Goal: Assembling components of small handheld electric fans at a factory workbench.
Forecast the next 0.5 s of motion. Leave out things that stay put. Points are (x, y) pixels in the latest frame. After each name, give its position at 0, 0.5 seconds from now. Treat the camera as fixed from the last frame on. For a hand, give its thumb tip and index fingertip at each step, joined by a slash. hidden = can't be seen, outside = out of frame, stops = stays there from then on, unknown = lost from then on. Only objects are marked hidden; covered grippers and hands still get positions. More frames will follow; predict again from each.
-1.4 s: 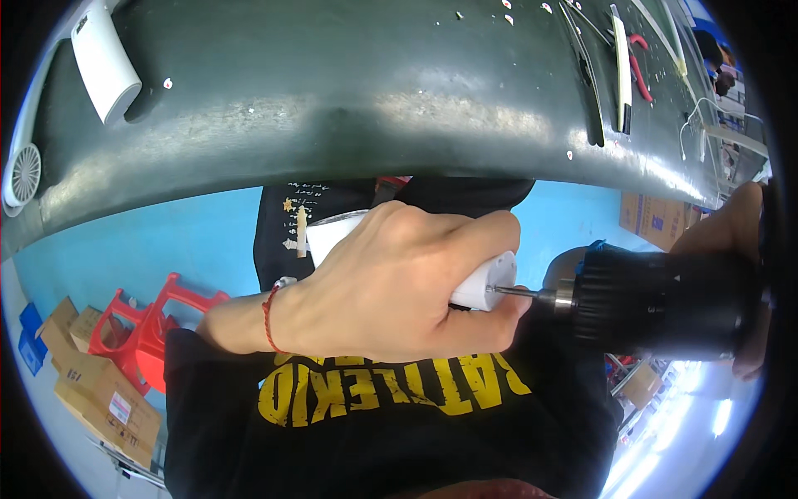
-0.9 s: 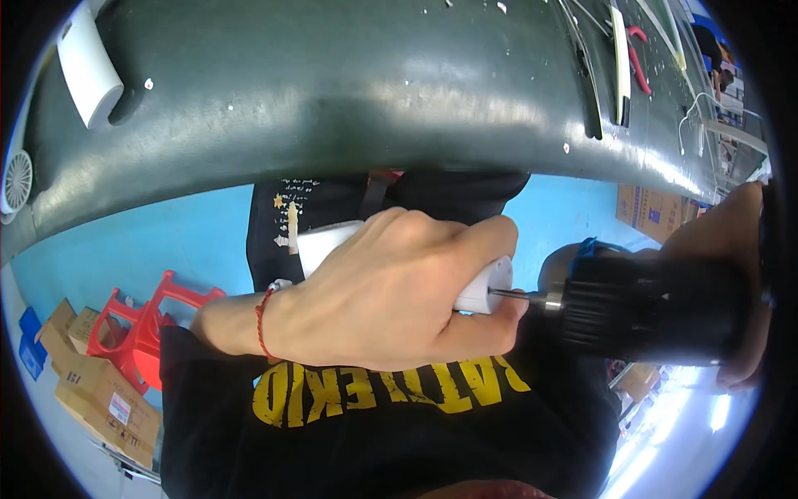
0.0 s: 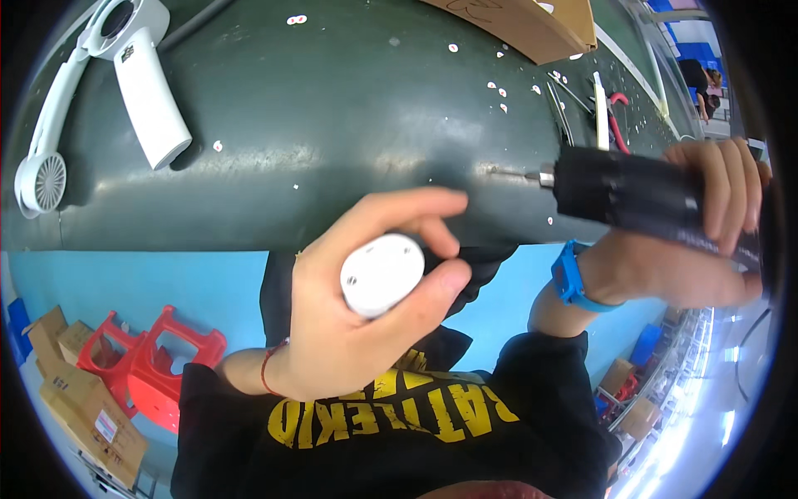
white handheld fan with digital display: (382, 277) (426, 293)
black electric screwdriver: (648, 200) (641, 288)
left hand: (447, 279)/(446, 199) (477, 304)/(498, 279)

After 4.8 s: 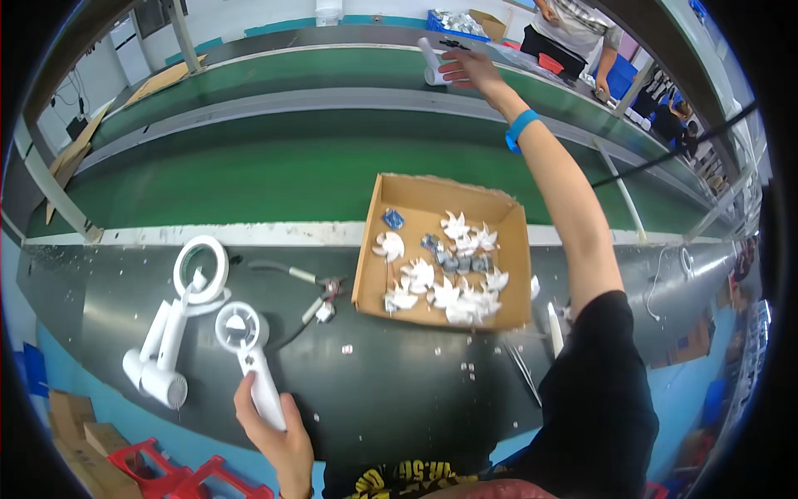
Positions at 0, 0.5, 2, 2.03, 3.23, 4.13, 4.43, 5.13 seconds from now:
white handheld fan with black center disc: (253, 362) (417, 462) (450, 422) (450, 422) (463, 427) (451, 431) (370, 456) (329, 424)
metal tweezers: (524, 373) (524, 373) (524, 373) (524, 373) (524, 373) (524, 373) (524, 373) (513, 361)
left hand: (289, 404)/(251, 382) (376, 490)/(347, 457) (457, 430)/(440, 409) (457, 429)/(440, 408) (463, 446)/(472, 419) (443, 454)/(430, 420) (287, 421)/(324, 405) (275, 400)/(287, 372)
right hand: (455, 51)/(444, 56) (440, 479)/(452, 389) (467, 431)/(488, 356) (466, 432)/(489, 357) (504, 437)/(482, 345) (473, 435)/(501, 376) (414, 491)/(429, 454) (524, 370)/(519, 363)

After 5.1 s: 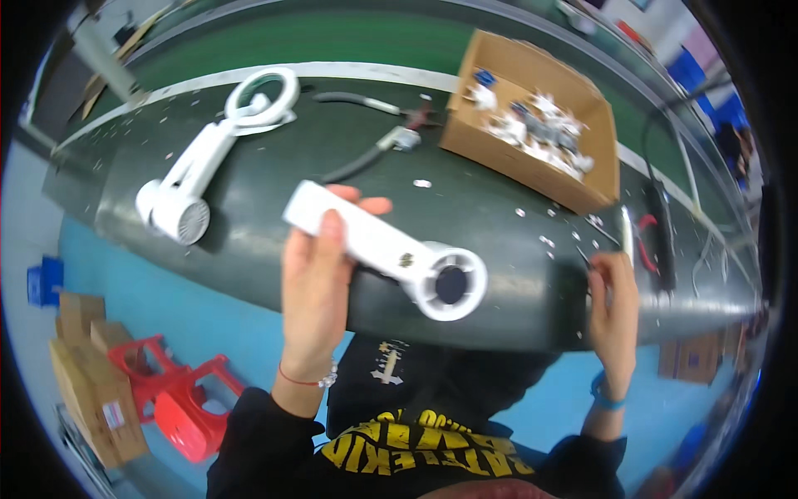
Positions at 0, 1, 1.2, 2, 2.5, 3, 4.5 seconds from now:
white handheld fan with black center disc: (393, 253) (423, 252) (423, 252) (418, 246) (443, 255) (487, 237) (488, 260)
small black oval display cover: hidden hidden hidden (495, 281) (511, 262) (468, 337) (492, 281)
metal tweezers: (586, 262) (546, 239) (543, 250) hidden hidden (560, 247) (560, 247)
left hand: (326, 212)/(348, 190) (303, 86)/(298, 82) (398, 195)/(405, 178) (387, 234)/(355, 181) (412, 222)/(390, 171) (465, 236)/(456, 218) (467, 272)/(492, 217)
right hand: (597, 274)/(594, 263) (552, 259)/(548, 234) (552, 263)/(547, 237) (494, 302)/(503, 243) (526, 270)/(506, 237) (483, 338)/(471, 315) (501, 288)/(498, 268)

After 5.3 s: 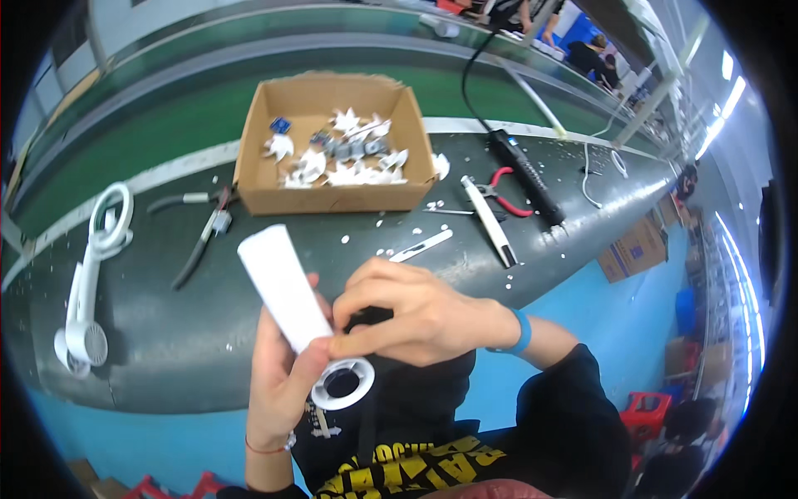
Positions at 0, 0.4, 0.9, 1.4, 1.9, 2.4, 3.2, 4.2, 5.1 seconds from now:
white handheld fan with black center disc: (305, 322) (292, 334) (272, 332) (336, 291) (343, 315) (341, 326) (362, 332) (350, 195) (368, 17)
small black oval display cover: hidden hidden (291, 365) (319, 345) hidden hidden hidden hidden hidden
metal tweezers: (420, 246) (420, 246) (402, 254) (382, 342) hidden hidden hidden (412, 224) (412, 224)
left hand: (326, 346)/(306, 281) (320, 368)/(298, 294) (303, 365)/(295, 282) (304, 350)/(312, 288) (320, 361)/(333, 317) (320, 361)/(319, 312) (347, 373)/(337, 305) (365, 239)/(335, 168) (96, 342)/(64, 326)
right hand: (364, 346)/(340, 348) (412, 303)/(386, 287) (421, 263)/(411, 245) (390, 353)/(375, 338) (378, 334)/(366, 326) (431, 337)/(389, 324) (390, 352)/(376, 340) (404, 263)/(392, 120) (382, 2)/(372, 9)

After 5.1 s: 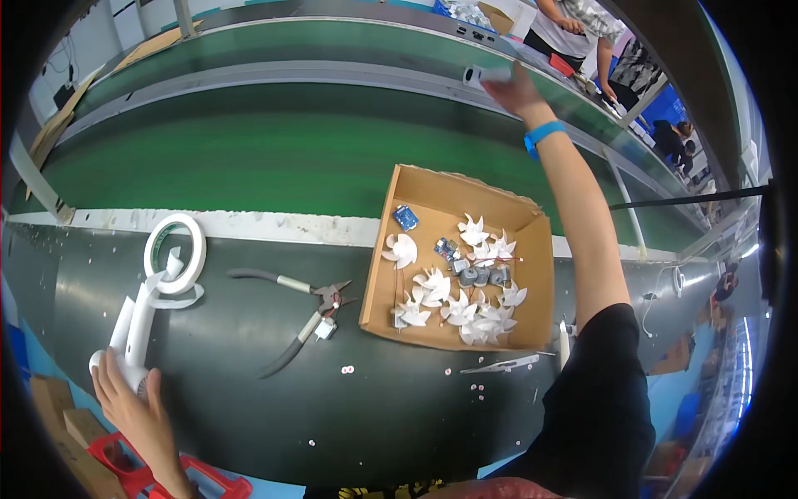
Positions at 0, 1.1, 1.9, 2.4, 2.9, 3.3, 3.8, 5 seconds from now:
white handheld fan with exposed motor: (135, 347) (389, 464) (401, 437) (403, 448) (405, 442) stops
left hand: (138, 374)/(102, 351) (341, 446)/(381, 485) (406, 457)/(352, 393) (401, 466)/(350, 418) (413, 467)/(362, 412) (416, 472)/(370, 401) stops
right hand: (506, 65)/(493, 69) outside/(399, 453) (414, 462)/(424, 424) (411, 467)/(402, 443) (426, 461)/(404, 431) (432, 452)/(404, 427) stops

